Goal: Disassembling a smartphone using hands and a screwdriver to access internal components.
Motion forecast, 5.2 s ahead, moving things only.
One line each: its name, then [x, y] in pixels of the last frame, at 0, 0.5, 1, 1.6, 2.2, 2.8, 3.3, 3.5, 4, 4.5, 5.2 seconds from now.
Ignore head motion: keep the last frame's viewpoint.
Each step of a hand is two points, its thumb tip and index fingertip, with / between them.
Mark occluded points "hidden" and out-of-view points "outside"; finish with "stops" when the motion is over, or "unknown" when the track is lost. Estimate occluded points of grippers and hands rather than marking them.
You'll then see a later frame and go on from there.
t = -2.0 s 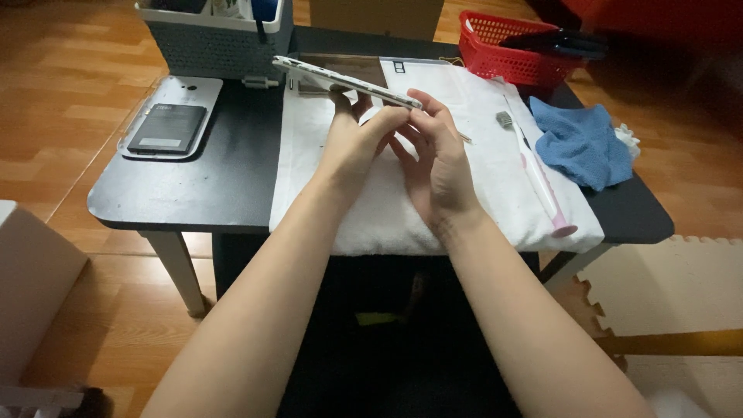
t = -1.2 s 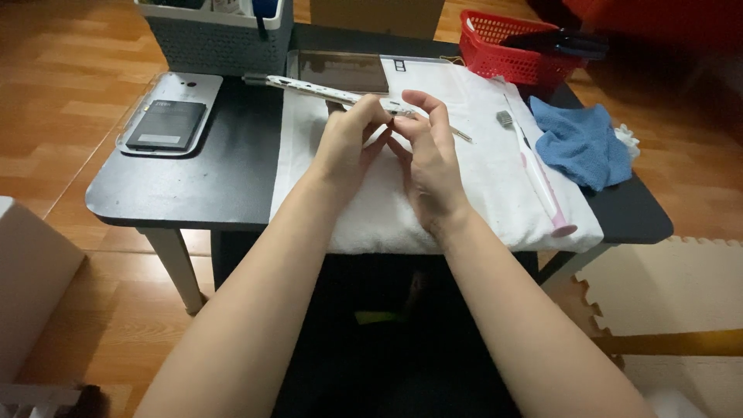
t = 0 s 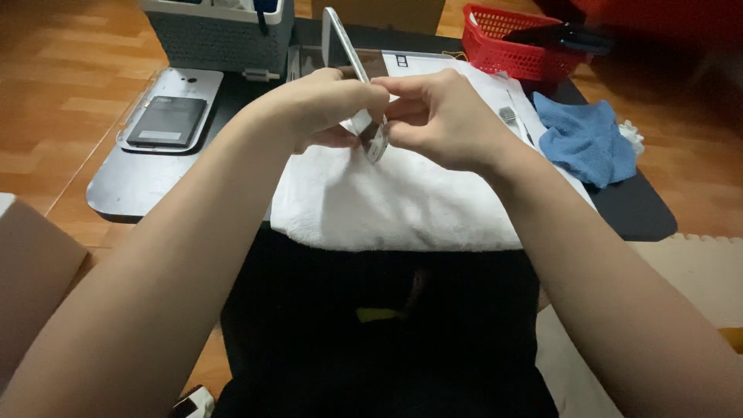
white smartphone: [354, 75] [354, 67] [355, 59] [364, 85] [374, 96] [373, 96] [376, 99] [373, 99] [374, 84] [376, 88] [373, 93]
left hand: [379, 112]/[381, 102] [378, 111]/[386, 107] [378, 104]/[395, 104] [381, 117]/[388, 89] [364, 117]/[389, 106] [379, 127]/[385, 63] [382, 125]/[385, 21] [378, 128]/[381, 3] [381, 120]/[381, 7] [385, 121]/[392, 32] [381, 133]/[388, 57]
right hand: [393, 132]/[351, 92] [383, 126]/[366, 120] [375, 127]/[358, 118] [381, 145]/[363, 70] [383, 125]/[369, 82] [382, 137]/[367, 88] [392, 135]/[367, 93] [380, 135]/[361, 89] [390, 130]/[394, 134] [392, 133]/[405, 135] [381, 138]/[365, 94]

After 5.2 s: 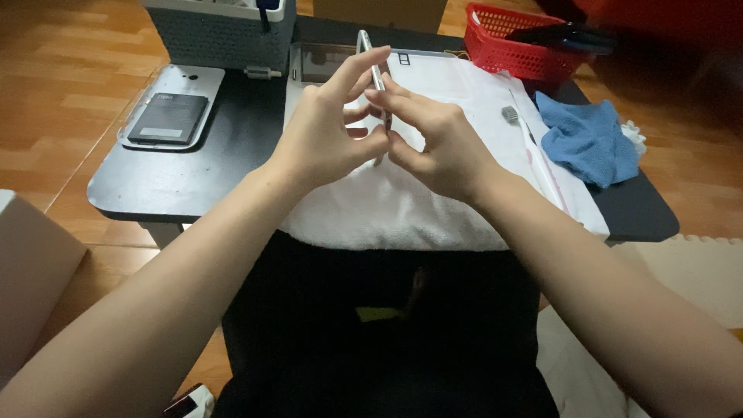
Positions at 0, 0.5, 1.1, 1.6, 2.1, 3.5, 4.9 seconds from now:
left hand: [383, 131]/[392, 54] [386, 133]/[383, 42] [388, 137]/[392, 48] [388, 141]/[390, 56] [386, 137]/[386, 41] [391, 147]/[390, 56] [387, 111]/[351, 64]
right hand: [384, 137]/[367, 92] [394, 143]/[379, 104] [390, 143]/[372, 107] [388, 143]/[372, 105] [384, 139]/[364, 88] [394, 142]/[379, 90] [394, 149]/[379, 84]

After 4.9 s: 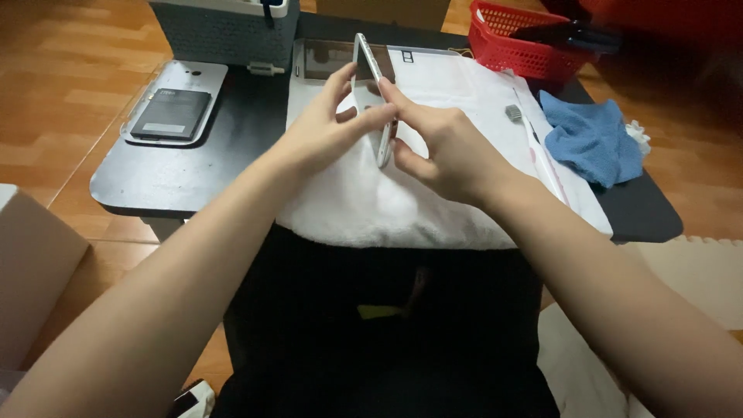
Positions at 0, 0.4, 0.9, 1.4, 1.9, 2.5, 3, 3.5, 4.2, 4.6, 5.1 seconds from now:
white smartphone: [373, 98] [372, 93] [369, 91] [369, 88] [374, 91] [372, 92] [376, 96] [377, 92] [370, 96] [393, 101] [401, 102]
left hand: [391, 109]/[354, 62] [388, 108]/[349, 38] [388, 108]/[350, 43] [385, 106]/[359, 36] [390, 111]/[385, 48] [392, 110]/[388, 51] [395, 109]/[370, 45] [391, 106]/[385, 56] [391, 94]/[361, 52] [358, 70]/[337, 43] [351, 71]/[338, 68]
right hand: [397, 148]/[382, 82] [391, 145]/[373, 94] [389, 146]/[370, 109] [395, 139]/[379, 108] [381, 149]/[377, 112] [387, 145]/[384, 108] [401, 142]/[381, 101] [400, 160]/[361, 89] [372, 141]/[370, 97] [425, 127]/[411, 93] [438, 111]/[447, 71]

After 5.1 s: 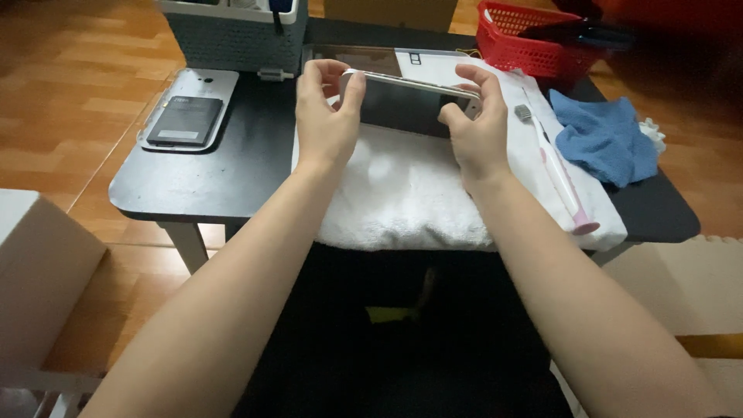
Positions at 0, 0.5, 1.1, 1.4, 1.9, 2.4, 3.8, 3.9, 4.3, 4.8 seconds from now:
yellow-handled screwdriver: hidden hidden hidden hidden hidden hidden [466, 99] [482, 80] [480, 19] [458, 36]
left hand: [359, 75]/[347, 73] [361, 81]/[345, 77] [349, 95]/[346, 79] [349, 104]/[342, 78] outside outside [357, 79]/[358, 79] [364, 78]/[361, 79] [364, 85]/[364, 88] [376, 88]/[367, 94]
right hand: [446, 113]/[455, 73] [420, 122]/[436, 83] [422, 127]/[436, 85] [424, 129]/[436, 86] [429, 126]/[439, 84] [426, 127]/[436, 83] [485, 73]/[431, 69] [514, 53]/[446, 59] [453, 3]/[453, 31] [458, 4]/[443, 43]

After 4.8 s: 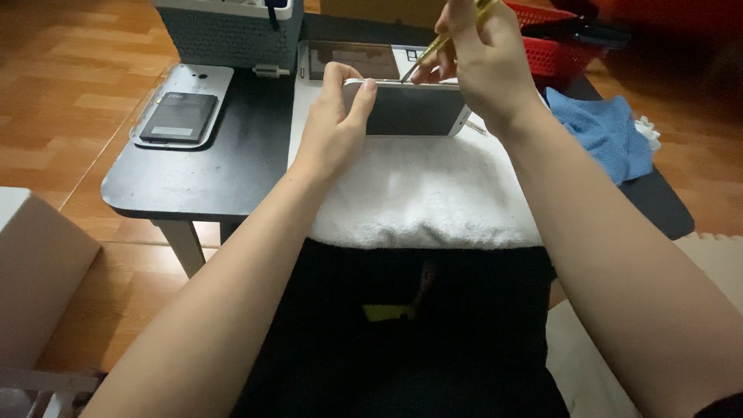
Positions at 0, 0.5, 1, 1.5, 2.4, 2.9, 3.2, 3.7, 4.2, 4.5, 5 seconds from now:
yellow-handled screwdriver: [452, 31] [429, 19] [437, 15] [450, 11] [452, 17] [460, 16] [488, 18] [506, 16] [510, 34] [568, 24] [563, 27]
left hand: [370, 83]/[361, 89] [382, 83]/[362, 97] stops
right hand: outside/[437, 38] [394, 34]/[407, 45] [396, 28]/[417, 53] [406, 27]/[423, 47] [412, 35]/[427, 52] [424, 32]/[441, 57] [449, 30]/[461, 53] [468, 28]/[476, 51] [477, 70]/[495, 90] [520, 23]/[506, 72] [501, 28]/[496, 62]

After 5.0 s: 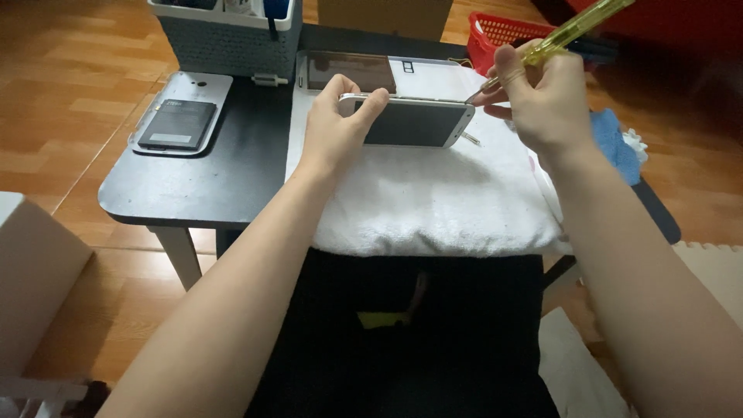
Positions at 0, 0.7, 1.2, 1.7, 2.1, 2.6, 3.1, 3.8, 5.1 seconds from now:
right hand: [494, 44]/[489, 76] [487, 57]/[486, 83] [493, 55]/[480, 88] [485, 57]/[477, 104] [486, 55]/[479, 100] [490, 57]/[483, 95] [491, 57]/[482, 97] [497, 55]/[490, 83] [488, 54]/[486, 78]

